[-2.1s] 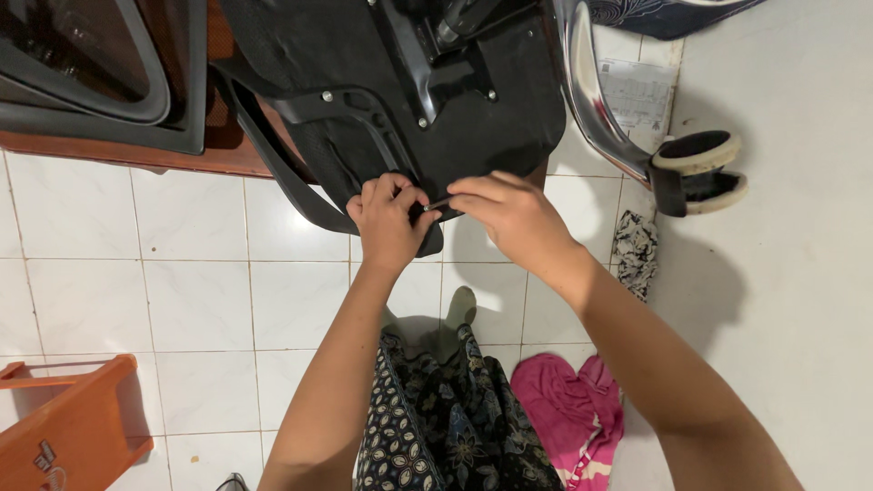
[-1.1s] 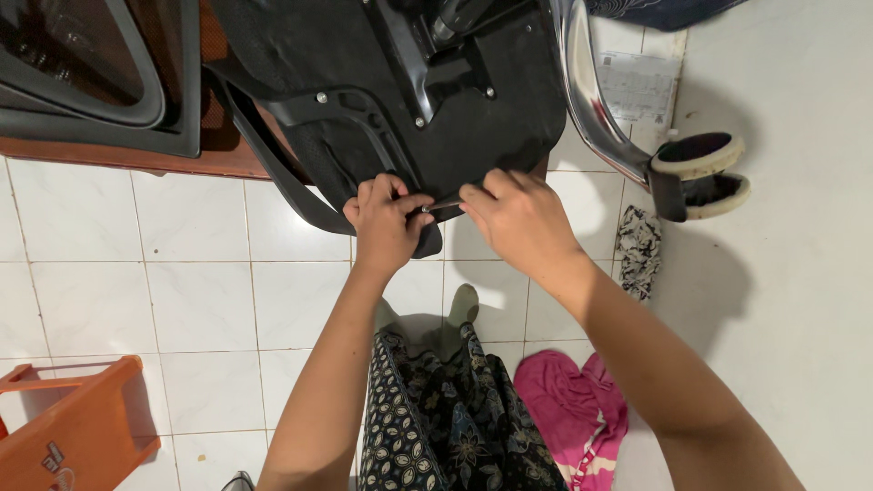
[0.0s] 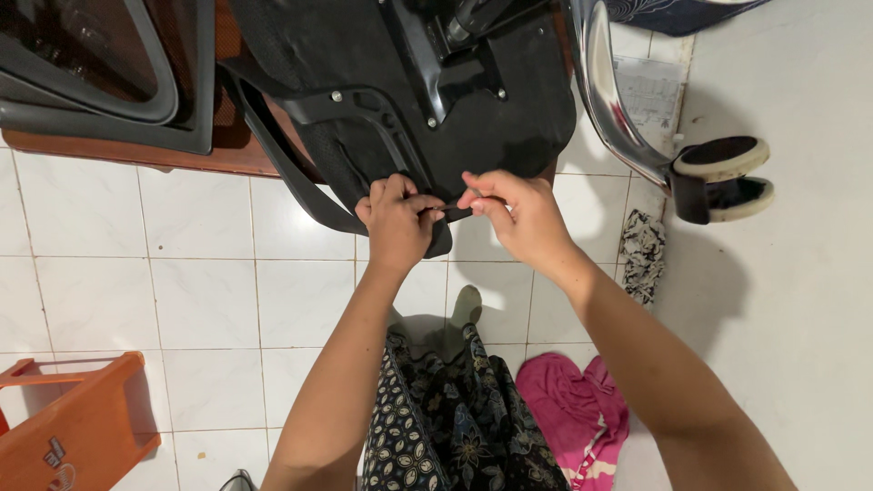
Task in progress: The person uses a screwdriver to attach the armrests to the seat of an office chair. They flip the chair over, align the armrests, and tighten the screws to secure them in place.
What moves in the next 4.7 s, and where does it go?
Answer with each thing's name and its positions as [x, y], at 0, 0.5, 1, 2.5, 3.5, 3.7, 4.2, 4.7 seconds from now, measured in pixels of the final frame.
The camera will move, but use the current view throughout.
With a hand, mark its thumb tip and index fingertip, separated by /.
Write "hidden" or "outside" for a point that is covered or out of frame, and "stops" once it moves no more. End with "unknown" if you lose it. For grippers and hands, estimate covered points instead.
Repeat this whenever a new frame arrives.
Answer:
right hand: [480, 199]/[468, 186] [472, 228]/[465, 216] [497, 213]/[480, 203] [477, 228]/[470, 212] [468, 211]/[474, 180] [485, 217]/[464, 205] [489, 207]/[489, 201] [486, 217]/[484, 209]

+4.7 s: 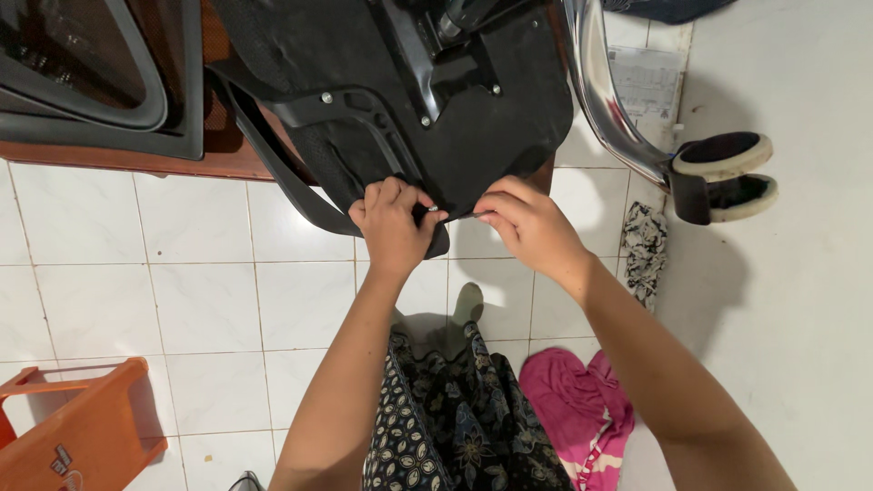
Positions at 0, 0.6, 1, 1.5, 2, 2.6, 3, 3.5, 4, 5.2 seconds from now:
metal hex key: [461, 213] [482, 238] [467, 224] [448, 207] [446, 204] [463, 186] [431, 269] outside outside hidden
silver screw: [432, 209] [435, 207] [435, 204] [436, 208] [436, 206] [430, 196] [388, 287] outside outside outside
left hand: [445, 214]/[432, 205] [441, 215]/[434, 201] [444, 243]/[413, 179] [444, 245]/[413, 182] [446, 246]/[415, 184] [432, 231]/[407, 186] [370, 303]/[361, 298] outside outside outside
right hand: [484, 216]/[481, 208] [471, 205]/[471, 201] [432, 215]/[447, 206] [434, 216]/[441, 204] [433, 215]/[439, 202] [446, 196]/[447, 187] [404, 291]/[402, 274] outside outside outside

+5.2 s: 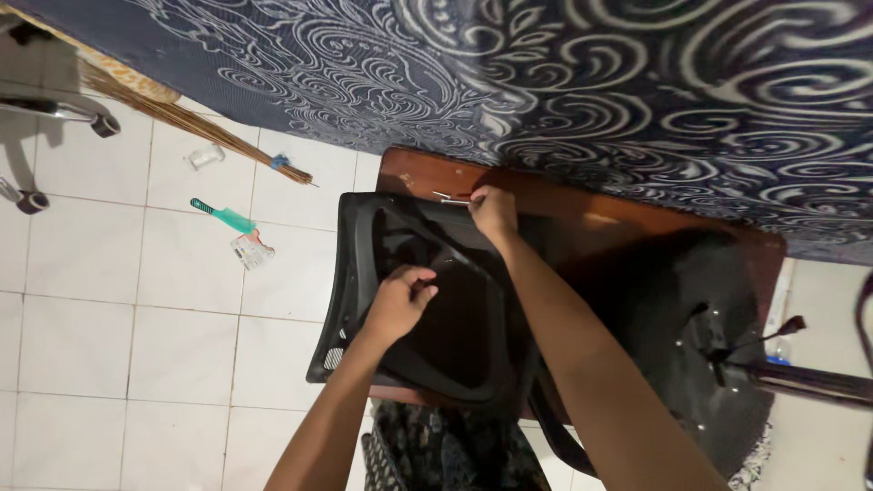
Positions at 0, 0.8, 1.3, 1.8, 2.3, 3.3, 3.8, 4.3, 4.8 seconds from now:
metal hex key: hidden hidden outside outside outside [775, 427] [765, 420] [769, 422] [789, 438]
silver screw: [454, 202] [450, 157] stops
left hand: [434, 289]/[430, 275] [475, 327]/[473, 296] outside outside outside [688, 447]/[654, 420] [705, 424]/[636, 400] [706, 423]/[635, 399] [717, 425]/[643, 399]
right hand: [472, 204]/[475, 198] [544, 251]/[533, 252] outside outside outside [803, 447]/[786, 447] [797, 433]/[789, 428] [802, 423]/[805, 424] [814, 435]/[819, 434]

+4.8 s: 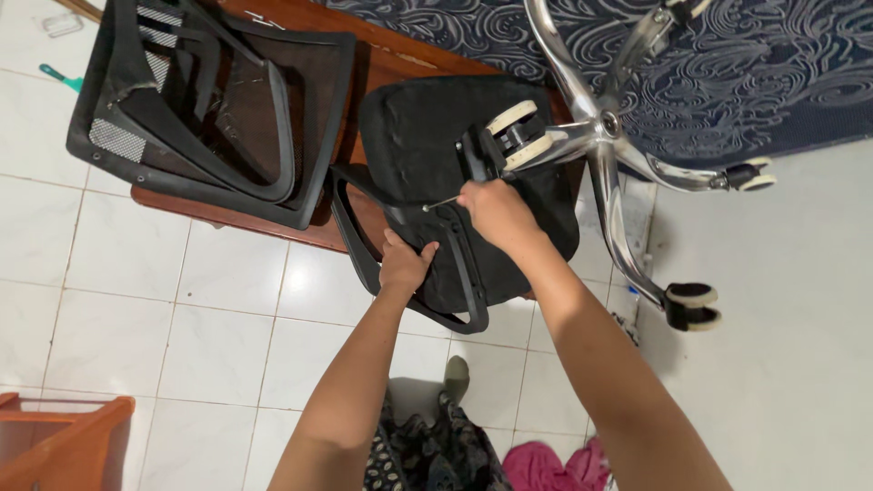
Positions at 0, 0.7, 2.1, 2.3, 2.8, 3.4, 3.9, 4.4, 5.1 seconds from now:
left hand: [438, 246]/[384, 228] [432, 243]/[382, 227] [435, 243]/[379, 226] [435, 244]/[380, 227] [432, 244]/[377, 228] [435, 243]/[380, 227] [435, 243]/[379, 226] [436, 243]/[381, 226] [507, 161]/[494, 118]
right hand: [460, 197]/[469, 201] [462, 203]/[464, 195] [463, 194]/[451, 193] [463, 206]/[443, 200] [444, 194]/[456, 218] [475, 191]/[472, 191] [466, 174]/[465, 183] [458, 188]/[452, 196] [458, 198]/[453, 190]

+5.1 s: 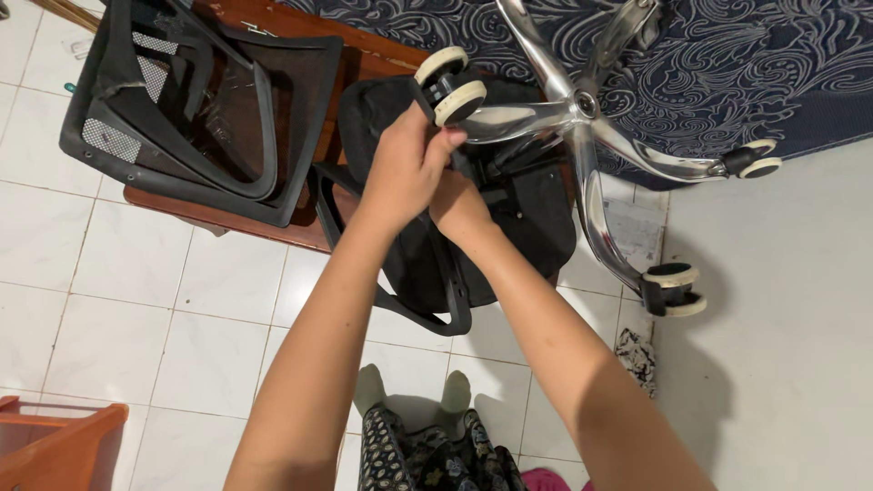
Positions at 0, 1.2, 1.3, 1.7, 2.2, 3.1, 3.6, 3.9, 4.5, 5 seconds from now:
metal hex key: hidden [416, 190] [415, 190] [426, 189] [422, 188] [422, 190] [436, 191] [446, 179] [430, 190] [424, 189]
left hand: [464, 132]/[451, 92] [419, 235]/[368, 208] [420, 235]/[368, 208] [422, 237]/[371, 210] [422, 237]/[372, 210] [421, 237]/[372, 211] [426, 206]/[409, 176] [439, 186]/[438, 181] [412, 200]/[390, 167] [421, 227]/[385, 213]
right hand: [436, 191]/[431, 183] [427, 178]/[437, 195] [429, 184]/[437, 197] [452, 183]/[451, 186] [449, 186]/[450, 189] [439, 171]/[446, 183] [452, 176]/[452, 190] [458, 170]/[455, 192] [447, 165]/[453, 177] [434, 182]/[434, 182]

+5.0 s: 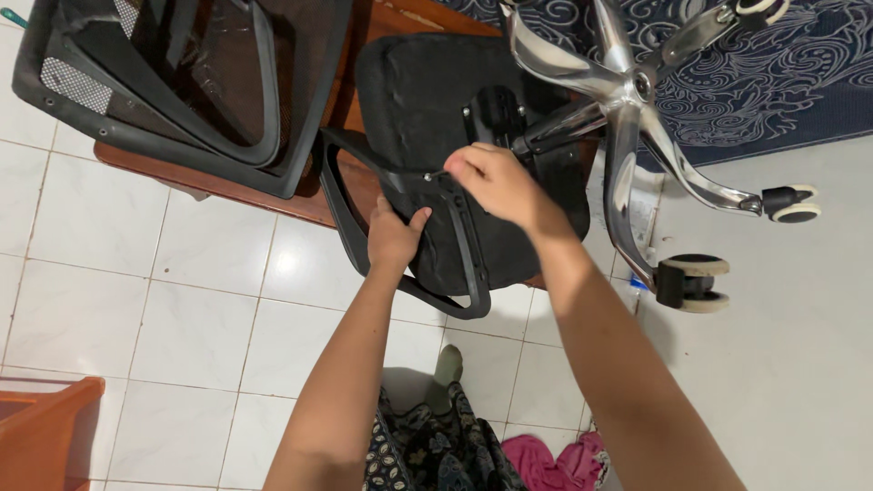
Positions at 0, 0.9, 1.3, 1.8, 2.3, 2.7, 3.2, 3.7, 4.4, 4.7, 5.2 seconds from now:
metal hex key: [439, 175] [445, 173] [447, 173] [447, 169] [447, 168] [448, 170] [444, 174] [442, 176] [446, 173] [445, 170] [464, 168]
left hand: [429, 213]/[390, 196] [425, 215]/[383, 204] [426, 214]/[386, 203] [428, 215]/[385, 203] [428, 215]/[388, 202] [428, 215]/[389, 202] [429, 216]/[388, 201] [427, 216]/[389, 205] [425, 214]/[386, 203] [424, 215]/[383, 208] [457, 173]/[456, 168]
right hand: [451, 168]/[451, 167] [464, 172]/[469, 174] [480, 179]/[477, 174] [481, 157]/[475, 158] [470, 144]/[482, 143] [477, 148]/[469, 183] [463, 159]/[465, 159] [448, 177]/[445, 172] [465, 172]/[473, 172] [466, 168]/[472, 165] [476, 173]/[474, 172]

